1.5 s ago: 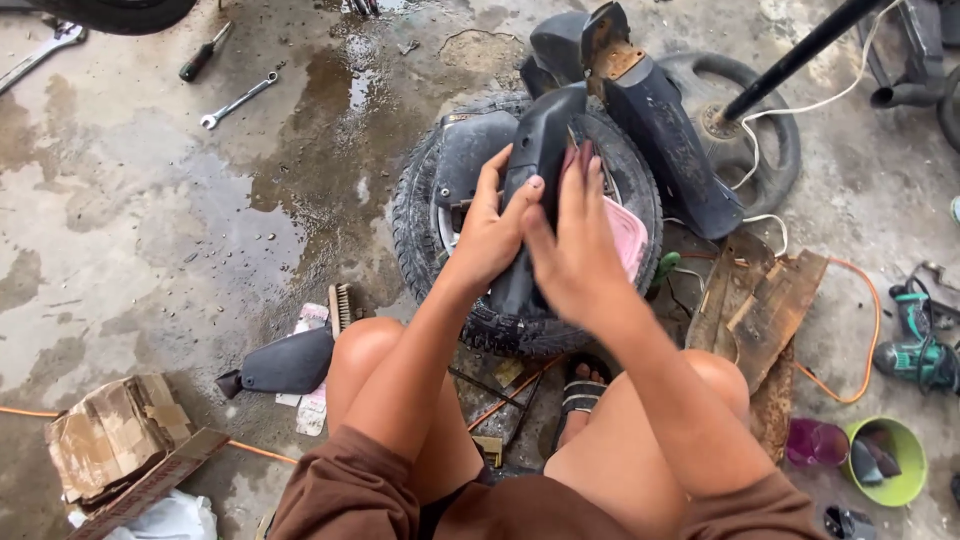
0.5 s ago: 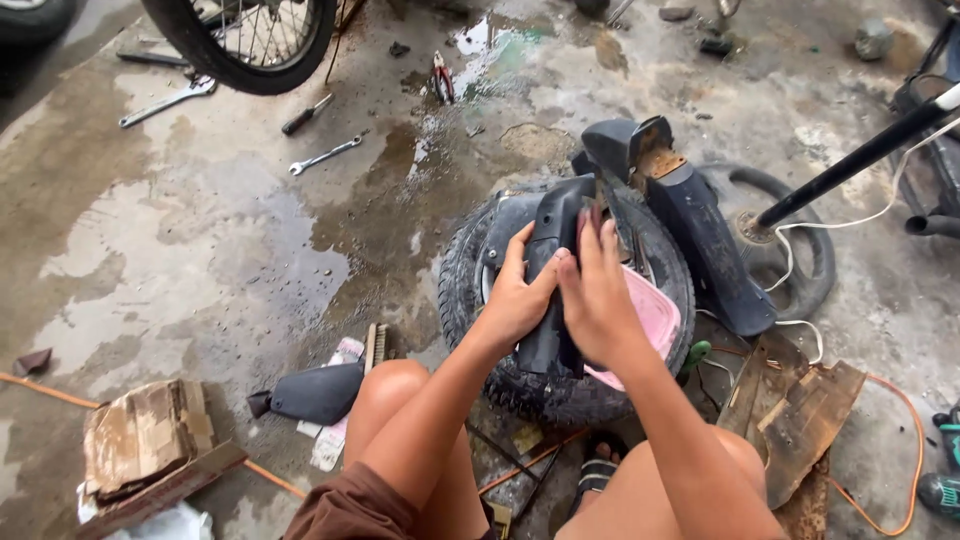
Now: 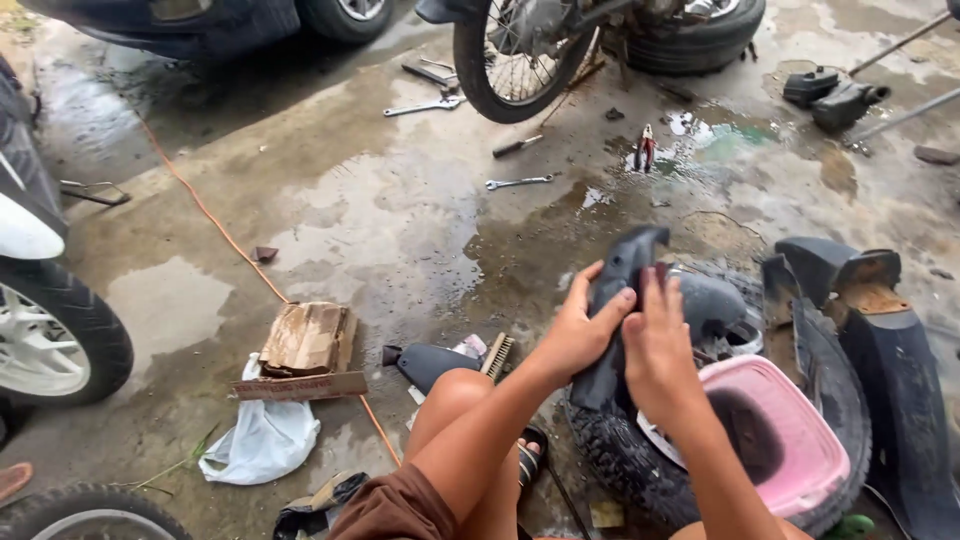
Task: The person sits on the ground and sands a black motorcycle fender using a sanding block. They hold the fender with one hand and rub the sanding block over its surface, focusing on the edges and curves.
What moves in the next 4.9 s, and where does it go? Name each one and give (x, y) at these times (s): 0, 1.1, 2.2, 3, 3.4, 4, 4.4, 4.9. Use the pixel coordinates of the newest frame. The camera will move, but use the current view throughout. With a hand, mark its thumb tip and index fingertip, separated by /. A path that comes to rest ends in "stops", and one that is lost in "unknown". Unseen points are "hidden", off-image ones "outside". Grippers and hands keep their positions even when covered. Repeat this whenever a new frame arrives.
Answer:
black curved plastic motorcycle fender: (612, 315) (711, 368) (743, 356) (745, 358) (748, 376) (745, 380) (761, 397) (738, 361)
folded dark red sandpaper: (655, 280) (775, 331) (796, 373) (806, 368) (815, 377) (794, 389) (824, 390) (839, 397)
left hand: (630, 294)/(604, 264) (725, 344)/(710, 314) (740, 336)/(739, 306) (767, 364)/(741, 313) (780, 373)/(752, 330) (773, 376)/(752, 331) (780, 384)/(767, 342) (730, 327)/(732, 316)
right hand: (631, 314)/(649, 273) (738, 357)/(773, 319) (779, 394)/(787, 346) (759, 371)/(794, 356) (784, 357)/(813, 359) (777, 366)/(789, 365) (889, 379)/(785, 330) (935, 421)/(828, 352)

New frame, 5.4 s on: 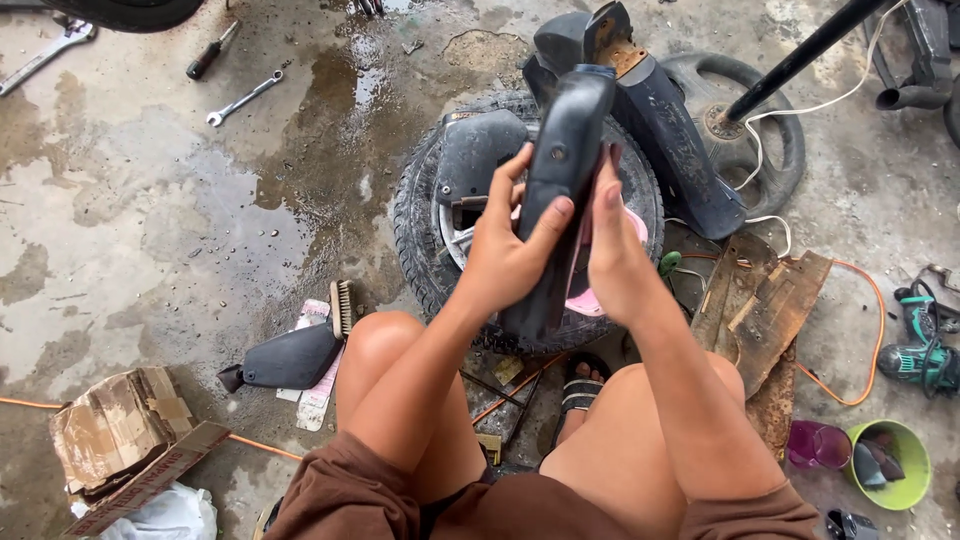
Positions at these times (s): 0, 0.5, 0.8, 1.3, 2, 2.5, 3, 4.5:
black curved plastic motorcycle fender: (555, 198) (549, 204) (537, 202) (563, 222) (531, 204) (530, 210) stops
folded dark red sandpaper: (603, 177) (605, 170) (590, 194) (670, 164) (599, 217) (569, 168) (581, 180) (585, 185)
left hand: (563, 204)/(530, 147) (561, 201)/(532, 154) (549, 198)/(520, 151) (542, 197)/(542, 165) (506, 169)/(518, 151) (531, 188)/(525, 166) (522, 178)/(522, 164) (532, 185)/(523, 165)
right hand: (603, 174)/(579, 120) (581, 179)/(599, 149) (545, 203)/(584, 164) (743, 133)/(641, 116) (570, 227)/(566, 189) (556, 195)/(550, 156) (564, 192)/(559, 153) (563, 202)/(562, 167)

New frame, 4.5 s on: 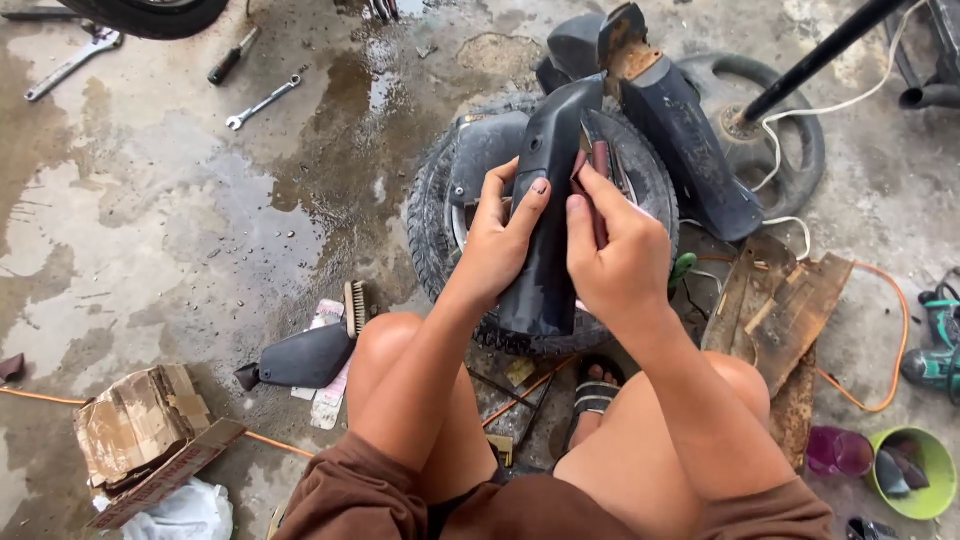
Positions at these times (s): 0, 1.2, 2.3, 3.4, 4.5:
black curved plastic motorcycle fender: (546, 207) (530, 221) (520, 178) (519, 270) (501, 272)
folded dark red sandpaper: (594, 183) (560, 198) (566, 194) (550, 257) (527, 282)
left hand: (541, 184)/(531, 165) (526, 179)/(542, 172) (544, 193)/(494, 133) (535, 266)/(495, 232) (515, 267)/(484, 239)
right hand: (572, 200)/(571, 165) (561, 250)/(542, 218) (535, 225)/(553, 157) (520, 275)/(541, 241) (493, 311)/(520, 263)

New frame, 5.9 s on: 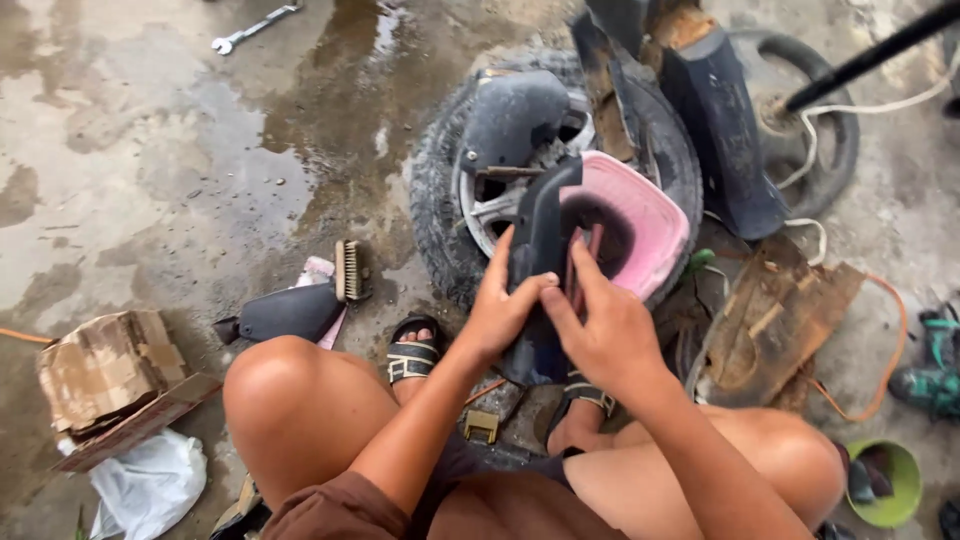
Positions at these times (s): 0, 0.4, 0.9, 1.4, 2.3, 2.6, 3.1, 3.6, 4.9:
black curved plastic motorcycle fender: (537, 262) (533, 268) (535, 267) (526, 261) (539, 256) (537, 264) (545, 279) (544, 280) (555, 302)
folded dark red sandpaper: (583, 264) (574, 276) (580, 275) (662, 254) (585, 277) (558, 281) (586, 287) (559, 307) (577, 309)
left hand: (549, 272)/(517, 220) (543, 275)/(517, 224) (554, 271)/(520, 213) (528, 266)/(512, 217) (534, 263)/(529, 209) (524, 267)/(530, 216) (534, 292)/(542, 223) (526, 289)/(539, 225) (561, 318)/(561, 248)
right hand: (548, 294)/(575, 239) (534, 318)/(559, 259) (543, 302)/(566, 251) (608, 292)/(651, 232) (584, 294)/(592, 279) (574, 311)/(565, 282) (592, 302)/(575, 279) (549, 337)/(541, 299) (603, 319)/(583, 304)

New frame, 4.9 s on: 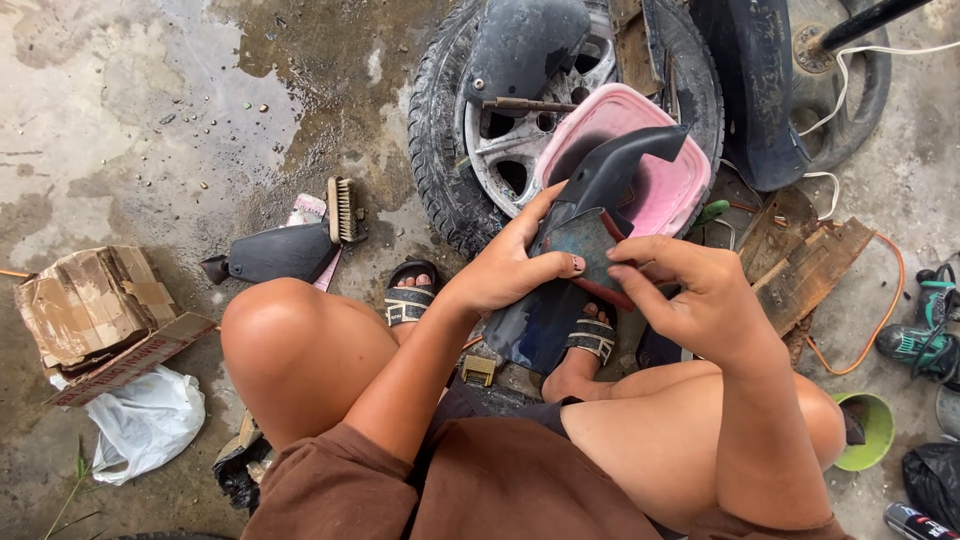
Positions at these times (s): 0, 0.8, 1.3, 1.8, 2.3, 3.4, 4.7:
black curved plastic motorcycle fender: (570, 247) (549, 237) (548, 237) (563, 200) (560, 193) (567, 201) (563, 203)
folded dark red sandpaper: (595, 255) (574, 250) (571, 248) (608, 164) (606, 151) (615, 156) (615, 151)
left hand: (577, 265)/(580, 187) (547, 243)/(561, 177) (559, 265)/(558, 172) (580, 215)/(539, 143) (575, 199)/(531, 136) (589, 209)/(548, 139) (582, 210)/(546, 146)
right hand: (624, 266)/(605, 250) (623, 279)/(586, 248) (598, 267)/(594, 235) (604, 212)/(592, 223) (615, 201)/(593, 219) (632, 205)/(602, 229) (595, 219)/(574, 207)

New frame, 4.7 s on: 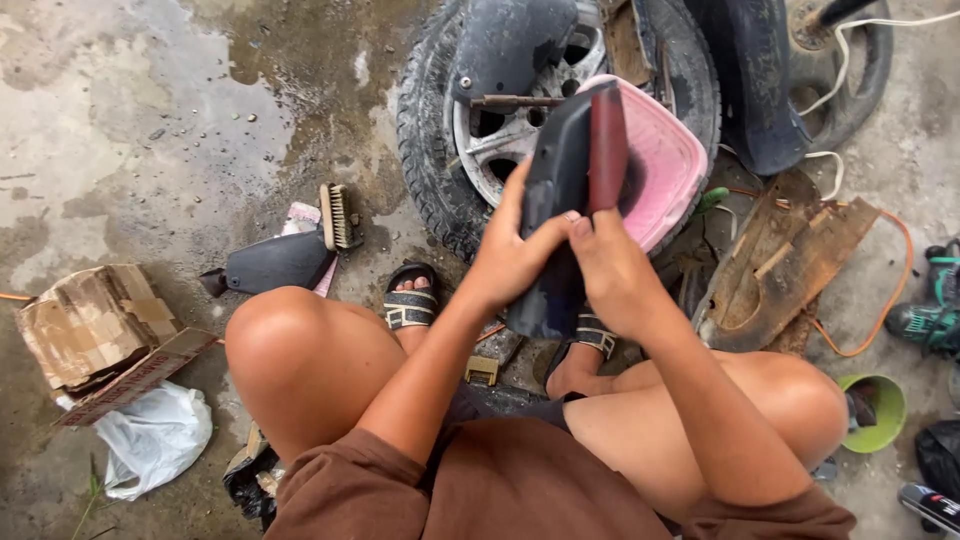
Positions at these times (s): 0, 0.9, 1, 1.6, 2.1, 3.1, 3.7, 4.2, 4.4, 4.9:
folded dark red sandpaper: (606, 153) (603, 169) (598, 173) (612, 184) (624, 181) (619, 200) (654, 161) (644, 210) (629, 228) (632, 222)
left hand: (575, 214)/(536, 149) (573, 212)/(532, 149) (567, 201)/(522, 141) (584, 215)/(536, 149) (597, 234)/(551, 151) (601, 256)/(551, 160) (570, 222)/(528, 134) (559, 233)/(528, 143) (561, 233)/(530, 143) (563, 240)/(535, 150)
right hand: (588, 223)/(567, 211) (569, 237)/(563, 205) (566, 246)/(565, 201) (580, 210)/(560, 239) (594, 199)/(593, 242) (581, 214)/(582, 262) (662, 175)/(651, 179) (613, 222)/(631, 185) (601, 222)/(605, 194) (604, 200)/(604, 187)

